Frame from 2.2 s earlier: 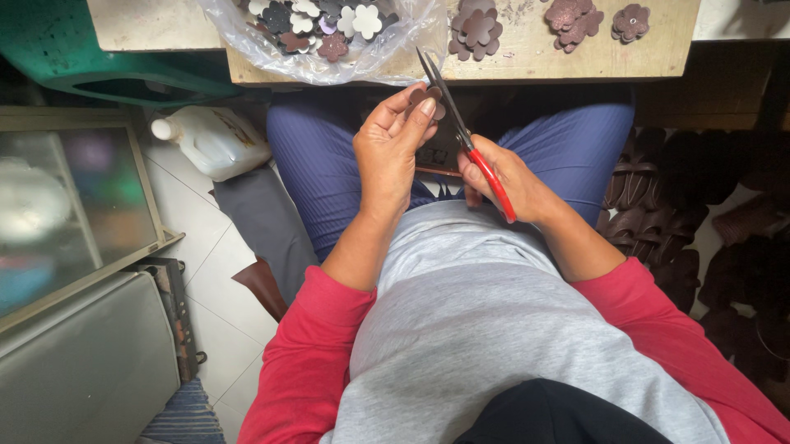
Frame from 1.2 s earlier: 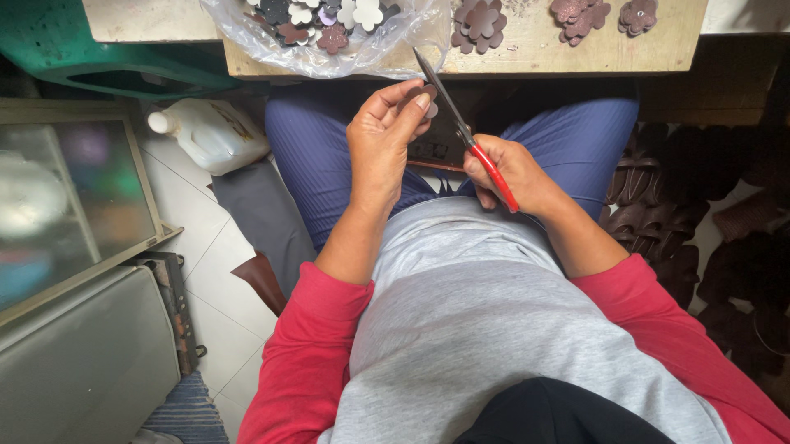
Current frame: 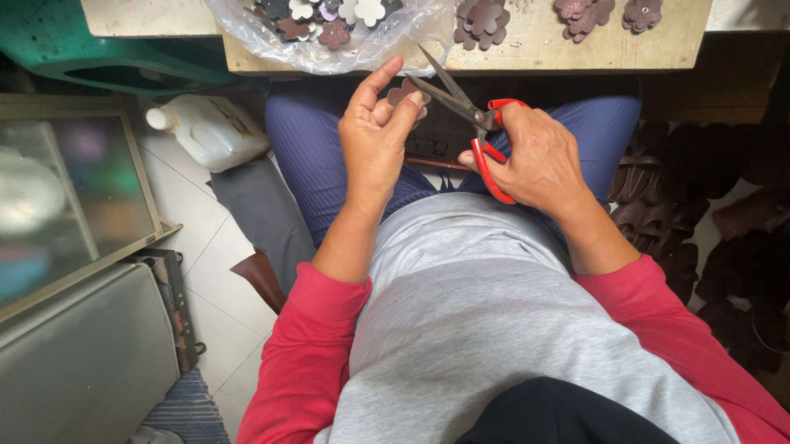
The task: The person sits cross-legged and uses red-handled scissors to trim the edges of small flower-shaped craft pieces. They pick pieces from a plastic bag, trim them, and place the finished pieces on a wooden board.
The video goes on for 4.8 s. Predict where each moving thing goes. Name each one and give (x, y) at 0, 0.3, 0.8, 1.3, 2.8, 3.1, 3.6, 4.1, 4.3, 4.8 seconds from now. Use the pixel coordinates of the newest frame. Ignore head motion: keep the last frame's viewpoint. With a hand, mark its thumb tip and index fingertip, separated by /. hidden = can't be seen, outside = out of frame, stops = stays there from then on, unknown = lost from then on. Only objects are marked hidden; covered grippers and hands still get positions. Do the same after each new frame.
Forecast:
brown leather flower piece: (405, 94) (405, 94) (405, 96) (407, 94) (400, 97) (398, 99) (399, 94) (410, 97) (414, 97) (421, 99)
left hand: (414, 98)/(398, 59) (412, 97)/(398, 60) (415, 99)/(395, 58) (413, 97)/(390, 56) (412, 99)/(393, 55) (412, 106)/(383, 50) (405, 97)/(396, 66) (398, 85)/(408, 69) (399, 92)/(413, 69) (386, 94)/(420, 67)
right hand: (463, 159)/(498, 124) (461, 165)/(494, 130) (460, 165)/(493, 128) (465, 160)/(492, 151) (454, 159)/(503, 133) (457, 162)/(505, 135) (468, 149)/(505, 139) (460, 158)/(488, 148) (461, 158)/(476, 154) (465, 144)/(473, 144)

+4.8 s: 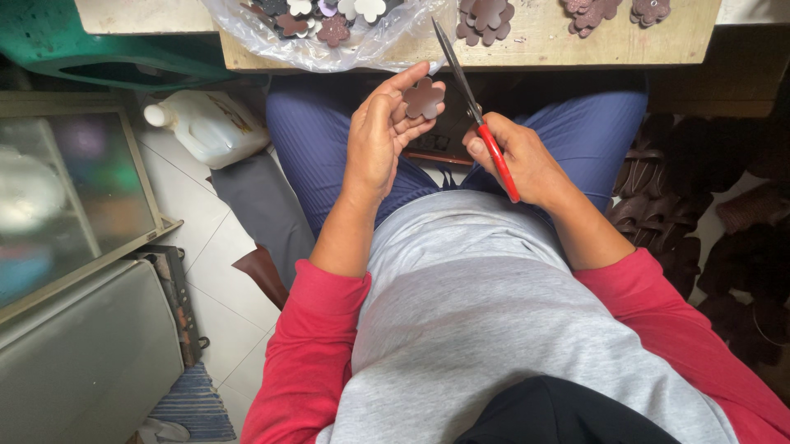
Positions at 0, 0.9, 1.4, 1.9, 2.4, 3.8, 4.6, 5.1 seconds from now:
red-handled scissors: (479, 120) (499, 62) outside outside (440, 50) (458, 5) (519, 43) (538, 46)
brown leather flower piece: (423, 99) (458, 106) (431, 54) (375, 6) (352, 26) stops
brown leather flower piece: hidden hidden hidden hidden hidden (346, 3) (439, 84) (446, 96)
left hand: (389, 95)/(423, 67) (453, 112)/(452, 105) (335, 23)/(327, 12) outside outside outside (440, 85)/(457, 76) (448, 100)/(444, 76)
right hand: (468, 143)/(476, 143) (458, 104)/(474, 84) (429, 41)/(447, 16) outside (414, 99)/(422, 77) (421, 49)/(436, 27) (469, 89)/(486, 65) (484, 83)/(501, 62)

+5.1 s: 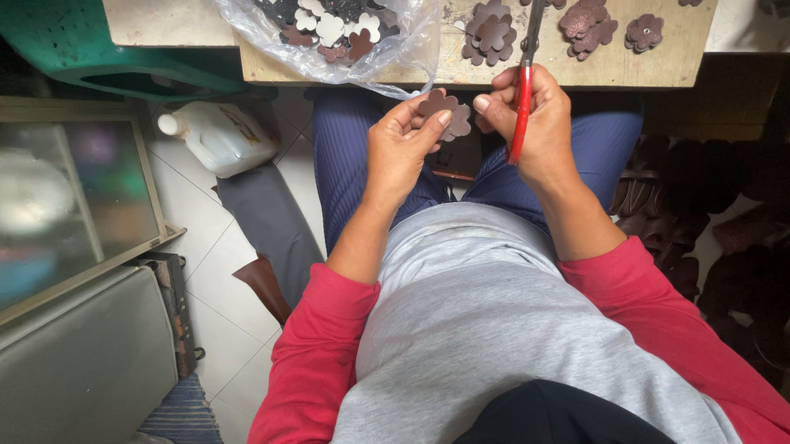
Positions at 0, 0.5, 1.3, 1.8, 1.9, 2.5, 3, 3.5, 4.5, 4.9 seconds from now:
red-handled scissors: (527, 68) (524, 79) (526, 92) (483, 139) (481, 144) (476, 160) (474, 160) (474, 160) (534, 97) (519, 92)
brown leather flower piece: (442, 112) (458, 130) (467, 125) (437, 111) (438, 113) (435, 129) (433, 129) (432, 129) (458, 126) (449, 133)
left hand: (444, 116)/(441, 94) (451, 130)/(458, 124) (464, 125)/(467, 121) (430, 108)/(436, 101) (436, 108)/(440, 101) (437, 121)/(440, 123) (436, 120)/(437, 126) (435, 119)/(437, 125) (455, 124)/(459, 122) (460, 133)/(466, 122)
right hand: (477, 101)/(494, 82) (478, 113)/(494, 99) (475, 121)/(494, 107) (476, 162)/(466, 156) (475, 169)/(465, 164) (472, 188)/(483, 191) (470, 186)/(483, 192) (470, 188)/(483, 191) (474, 131)/(502, 116) (478, 132)/(496, 115)

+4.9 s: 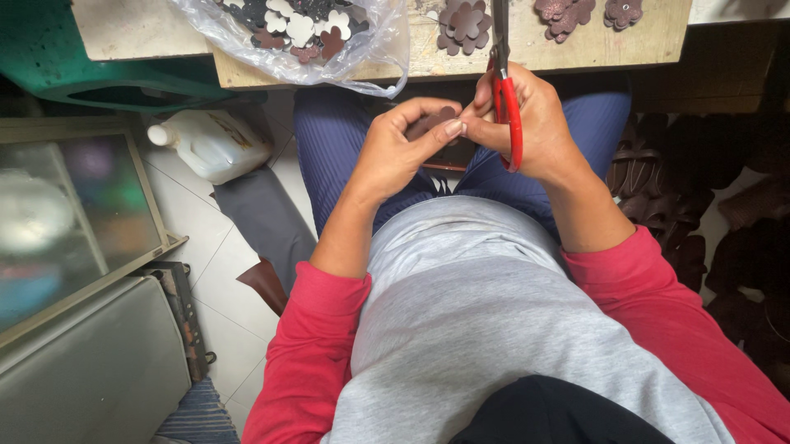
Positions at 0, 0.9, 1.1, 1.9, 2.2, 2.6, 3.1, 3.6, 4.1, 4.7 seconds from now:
red-handled scissors: (504, 74) (459, 130) (459, 132) (471, 117) (499, 79) (505, 75) (536, 47) (534, 45) (509, 74) (507, 77)
brown leather flower piece: (434, 122) (416, 93) (416, 95) (414, 94) (436, 107) (440, 112) (475, 70) (482, 23) stops
brown leather flower piece: hidden hidden hidden hidden hidden hidden hidden (432, 109) (453, 118) (455, 126)
left hand: (446, 121)/(452, 110) (415, 88)/(419, 82) (416, 89)/(420, 83) (414, 90)/(420, 86) (435, 103)/(436, 104) (445, 108)/(446, 100) (386, 91)/(400, 87) (430, 112)/(428, 98) (436, 111)/(439, 106) (440, 113)/(448, 111)
right hand: (464, 119)/(482, 100) (455, 159)/(453, 157) (454, 159)/(459, 165) (461, 137)/(468, 158) (452, 122)/(474, 113) (454, 122)/(479, 107) (482, 80)/(509, 68) (485, 79)/(510, 74) (459, 119)/(485, 105) (458, 125)/(481, 107)

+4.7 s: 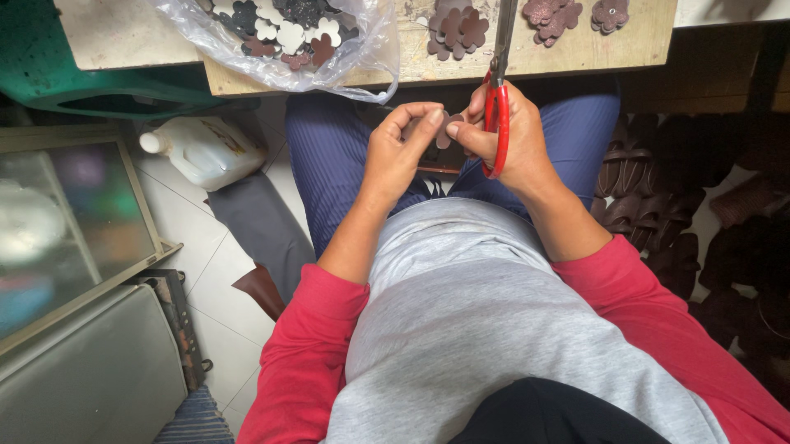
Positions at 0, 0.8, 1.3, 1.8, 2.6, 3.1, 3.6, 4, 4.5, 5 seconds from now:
red-handled scissors: (497, 80) (501, 80) (506, 40) (408, 14) (505, 58) (510, 71) (515, 63) (506, 64) (464, 117) (451, 132)
brown leather flower piece: (447, 130) (445, 124) (446, 81) (298, 34) stops
brown leather flower piece: hidden (423, 141) (419, 118) (424, 117) (434, 114) (437, 112) (437, 113) (437, 120) (409, 96) (410, 98)
left hand: (432, 117)/(440, 115) (416, 106)/(436, 102) (420, 121)/(414, 84) (414, 111)/(411, 103) (397, 97)/(391, 84) (430, 112)/(428, 94) (427, 110)/(426, 98) (440, 124)/(426, 102) (406, 97)/(396, 89) (411, 102)/(397, 83)
right hand: (450, 129)/(473, 111) (456, 120)/(477, 107) (457, 79)/(480, 62) (371, 36)/(395, 3) (453, 106)/(478, 90) (457, 127)/(482, 101) (463, 98)/(486, 85) (452, 110)/(478, 90) (463, 145)/(440, 125) (449, 154)/(447, 164)

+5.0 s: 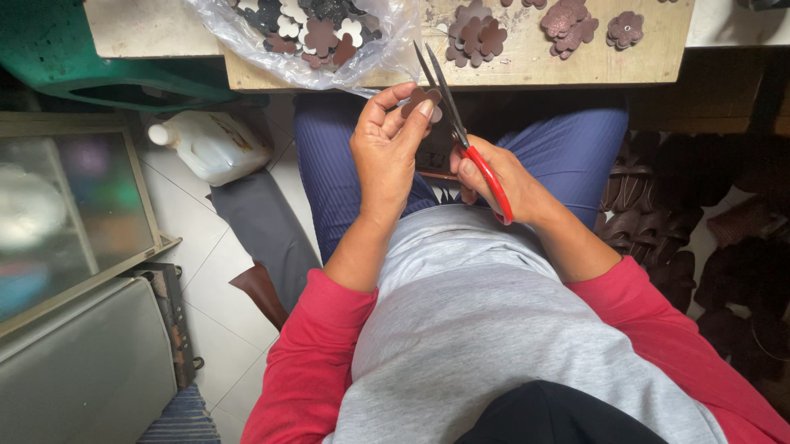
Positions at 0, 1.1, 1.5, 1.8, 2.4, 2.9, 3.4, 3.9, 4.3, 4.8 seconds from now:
right hand: (460, 161)/(456, 171) (463, 165)/(459, 177) (467, 171)/(472, 180) (471, 162)/(487, 181) (457, 173)/(455, 173) (456, 167)/(459, 177) (456, 170)/(455, 174) (457, 170)/(460, 174) (458, 172)/(463, 178) (460, 174)/(469, 181)

